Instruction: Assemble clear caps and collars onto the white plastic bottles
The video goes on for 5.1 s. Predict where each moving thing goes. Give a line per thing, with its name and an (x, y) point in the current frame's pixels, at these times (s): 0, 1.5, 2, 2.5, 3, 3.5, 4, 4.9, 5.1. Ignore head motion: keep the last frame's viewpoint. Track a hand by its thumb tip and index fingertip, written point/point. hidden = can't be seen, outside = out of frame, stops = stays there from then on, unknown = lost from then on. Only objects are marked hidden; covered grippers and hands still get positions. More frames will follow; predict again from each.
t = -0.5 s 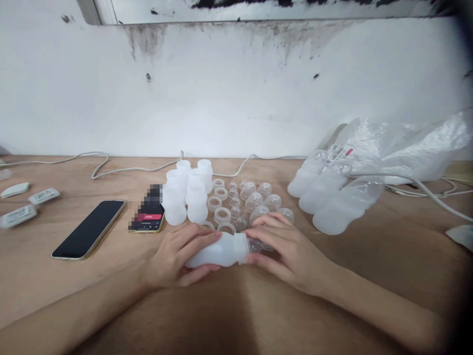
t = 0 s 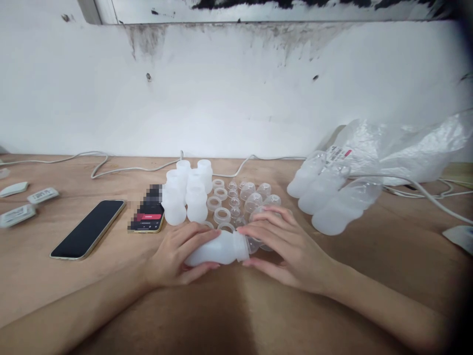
white plastic bottle with collar and nipple: (217, 249) (223, 239) (219, 234) (215, 232) (214, 229) (211, 225) (213, 229) (214, 237) (214, 239)
clear dome cap: hidden (268, 239) (268, 239) (268, 239) (267, 243) (275, 210) (261, 219) (259, 227) (258, 231)
left hand: (216, 263)/(222, 232) (215, 255)/(218, 226) (213, 248)/(211, 225) (208, 246)/(202, 226) (207, 242)/(204, 220) (204, 239)/(202, 217) (209, 242)/(207, 220) (214, 257)/(211, 224) (214, 256)/(212, 226)
right hand: (248, 256)/(239, 234) (255, 249)/(249, 227) (262, 237)/(257, 205) (273, 246)/(267, 231) (270, 248)/(258, 233) (272, 218)/(269, 199) (260, 229)/(251, 207) (256, 237)/(247, 220) (257, 241)/(248, 222)

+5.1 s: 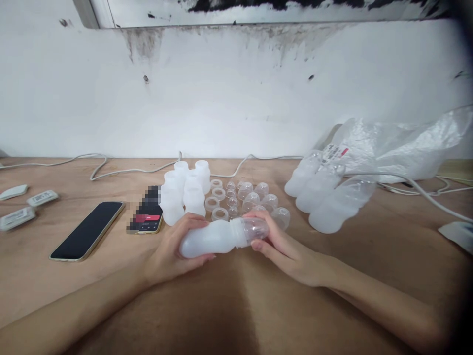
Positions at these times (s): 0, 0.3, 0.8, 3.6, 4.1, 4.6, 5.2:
white plastic bottle with collar and nipple: (211, 239) (213, 241) (214, 242) hidden hidden (362, 233) (362, 233)
clear dome cap: (254, 230) (255, 232) (257, 235) hidden hidden (407, 211) (407, 211)
left hand: (211, 255)/(209, 226) (212, 257)/(210, 229) (212, 259)/(210, 231) (212, 256)/(219, 243) (212, 255)/(219, 242) (214, 272)/(227, 248) (210, 300)/(231, 268)

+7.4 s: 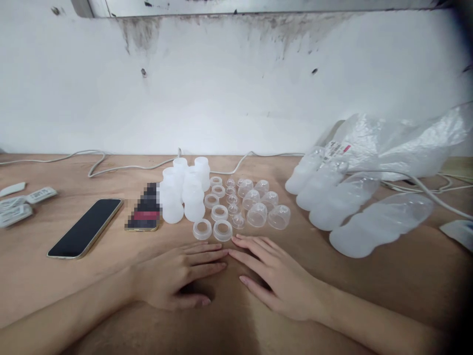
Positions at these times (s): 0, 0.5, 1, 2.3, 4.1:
translucent screw collar: (202, 230) (203, 230) (201, 236) (214, 226) (226, 239)
clear silicone nipple: (238, 221) (238, 221) (239, 221) (229, 236) (231, 238)
left hand: (208, 306)/(233, 266) (202, 245)/(208, 237) (204, 245)/(207, 243) (213, 231)/(218, 216) unknown
right hand: (244, 276)/(228, 253) (249, 242)/(243, 215) (241, 228)/(242, 222) (231, 247)/(220, 229) (229, 246)/(224, 229)

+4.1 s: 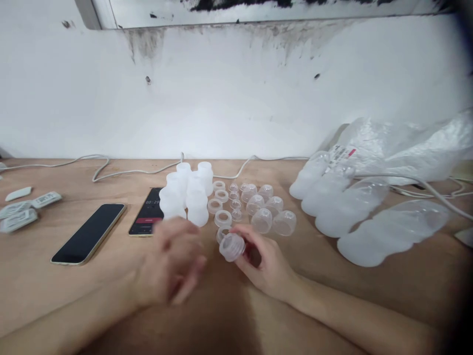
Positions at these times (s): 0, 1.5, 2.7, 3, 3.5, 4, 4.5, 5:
translucent screw collar: (231, 247) (222, 255) (222, 263) (222, 261) (222, 258) (221, 257) (221, 248) (222, 248)
clear silicone nipple: (236, 246) (226, 250) (231, 260) (232, 259) (232, 255) (232, 256) (232, 247) (233, 245)
right hand: (235, 253)/(229, 235) (229, 267)/(233, 243) (237, 257)/(246, 270) (240, 257)/(250, 271) (240, 250)/(249, 264) (241, 256)/(248, 270) (238, 243)/(243, 254) (233, 251)/(230, 239)

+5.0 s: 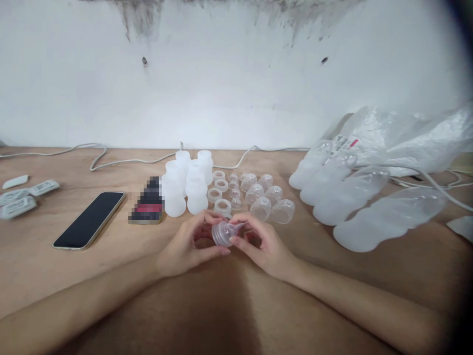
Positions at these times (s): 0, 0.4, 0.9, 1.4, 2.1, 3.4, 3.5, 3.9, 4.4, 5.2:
translucent screw collar: (221, 234) (225, 239) (230, 229) (232, 227) (237, 224) (237, 228) (240, 225) (243, 219) (238, 222) (233, 221)
clear silicone nipple: (232, 231) (238, 237) (243, 229) (245, 227) (250, 225) (251, 230) (251, 225) (255, 220) (250, 221) (247, 221)
white plastic bottle: (197, 192) (197, 192) (197, 192) (197, 192) (206, 213) (207, 221) (209, 221) (213, 224) (213, 228) (210, 228)
left hand: (228, 254)/(223, 229) (230, 255)/(232, 228) (223, 242)/(223, 216) (196, 189)/(185, 172) (203, 200)/(206, 208) (217, 241)/(216, 194) (215, 241)/(213, 192) (215, 240)/(216, 210) (212, 240)/(219, 211) (211, 239)/(218, 210)
right hand: (231, 236)/(229, 226) (227, 249)/(224, 221) (232, 239)/(232, 220) (233, 235)/(233, 218) (240, 233)/(240, 214) (243, 242)/(244, 218) (243, 237)/(246, 214) (244, 231)/(244, 208) (241, 233)/(237, 212) (237, 232)/(234, 212)

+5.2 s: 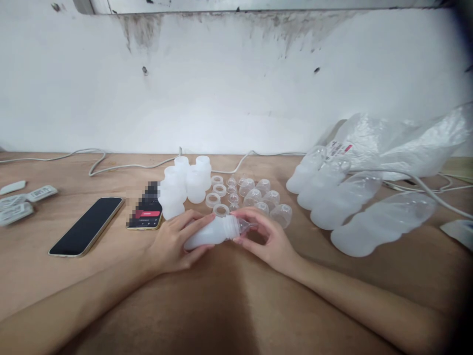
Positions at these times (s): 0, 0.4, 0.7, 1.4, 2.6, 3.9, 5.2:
translucent screw collar: (231, 227) (232, 227) (234, 227) (234, 227) (238, 237) (240, 237) (243, 244)
clear silicone nipple: (245, 227) (245, 226) (247, 227) (246, 227) (249, 237) (251, 237) (253, 246)
white plastic bottle: (208, 234) (209, 231) (210, 231) (210, 232) (214, 238) (216, 238) (219, 245)
left hand: (209, 245)/(216, 216) (207, 240)/(212, 220) (209, 241)/(217, 220) (210, 244)/(205, 226) (210, 249)/(210, 235) (211, 250)/(209, 236) (214, 257)/(214, 242)
right hand: (236, 238)/(232, 217) (234, 237)/(236, 219) (235, 235)/(235, 218) (234, 238)/(231, 216) (238, 231)/(252, 250) (242, 230)/(251, 252) (239, 230)/(238, 219)

